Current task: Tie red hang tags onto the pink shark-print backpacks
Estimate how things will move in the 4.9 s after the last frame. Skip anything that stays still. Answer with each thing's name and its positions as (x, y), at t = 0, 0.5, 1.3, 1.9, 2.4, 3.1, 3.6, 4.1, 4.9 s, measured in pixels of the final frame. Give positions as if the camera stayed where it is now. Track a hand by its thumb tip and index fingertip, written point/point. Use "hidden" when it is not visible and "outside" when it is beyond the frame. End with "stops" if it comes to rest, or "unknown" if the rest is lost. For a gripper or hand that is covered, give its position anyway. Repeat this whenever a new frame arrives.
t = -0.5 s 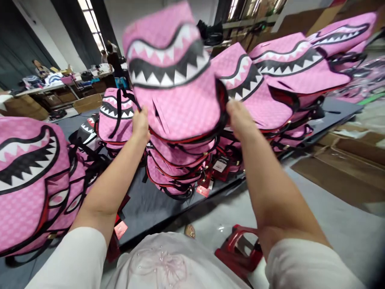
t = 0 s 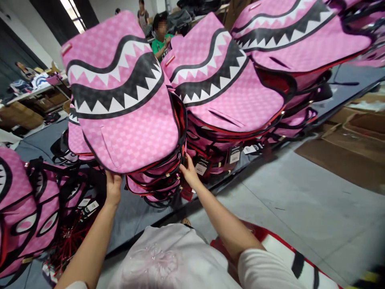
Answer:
pink shark-print backpack: (119, 98) (122, 98) (91, 136) stops
bundle of red hang tags: (73, 234) (73, 234) (71, 241) (84, 232) (104, 209) (109, 208) (96, 205) stops
red hang tag: hidden hidden hidden hidden hidden hidden (120, 208) (125, 217) (137, 199)
left hand: (118, 173)/(109, 156) (118, 169)/(122, 157) (52, 246)/(53, 242) (87, 220)/(87, 217) (108, 205)/(110, 199) (109, 201)/(109, 198) (96, 198)/(92, 192) (120, 204)/(125, 203) (137, 193)/(137, 193)
right hand: (180, 162)/(184, 151) (167, 183)/(176, 166) (146, 223)/(150, 220) (109, 223)/(110, 222) (114, 206)/(115, 204) (118, 209)/(119, 209) (122, 208)/(123, 210) (130, 207)/(133, 205) (142, 197)/(144, 195)

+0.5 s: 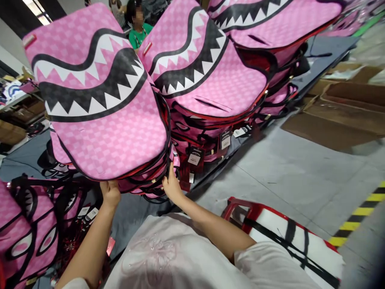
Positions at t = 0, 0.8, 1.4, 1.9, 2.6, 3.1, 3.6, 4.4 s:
pink shark-print backpack: (99, 98) (70, 144) stops
bundle of red hang tags: (78, 239) (74, 255) (87, 242) (105, 216) (109, 213) (96, 213) stops
red hang tag: hidden hidden hidden hidden hidden (120, 212) (127, 219) (137, 199)
left hand: (108, 175)/(111, 161) (53, 265)/(55, 261) (88, 230)/(88, 227) (108, 211)/(109, 205) (108, 207)/(108, 204) (94, 207)/(88, 201) (120, 208)/(125, 206) (136, 193)/(136, 194)
right hand: (162, 179)/(170, 160) (149, 221)/(152, 218) (111, 229)/(112, 228) (113, 211)/(115, 209) (119, 213)/(120, 213) (123, 212)/(124, 213) (130, 209)/(134, 206) (141, 196)/(143, 194)

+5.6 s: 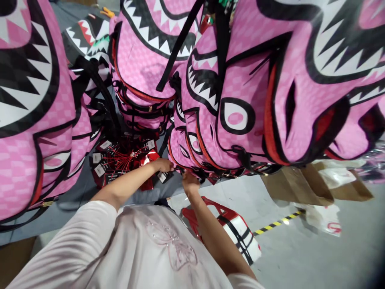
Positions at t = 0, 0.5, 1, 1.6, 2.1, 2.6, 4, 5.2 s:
red hang tag: (164, 175) (165, 182) (163, 176) (158, 166) (160, 160) stops

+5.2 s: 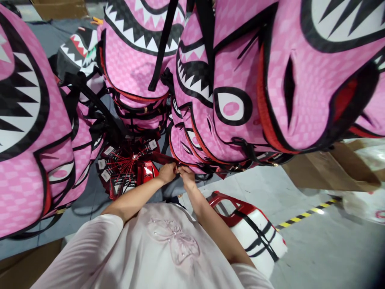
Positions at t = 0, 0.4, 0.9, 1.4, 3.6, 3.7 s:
left hand: (176, 171)/(177, 171) (176, 172)/(178, 171) (175, 171)/(177, 171) (175, 172)/(177, 171) (121, 165)/(123, 171) (115, 164)/(117, 170)
right hand: (178, 167)/(179, 169) (179, 167)/(179, 169) (178, 168)/(179, 168) (178, 168)/(178, 168) (133, 155)/(135, 160) (135, 154)/(136, 159)

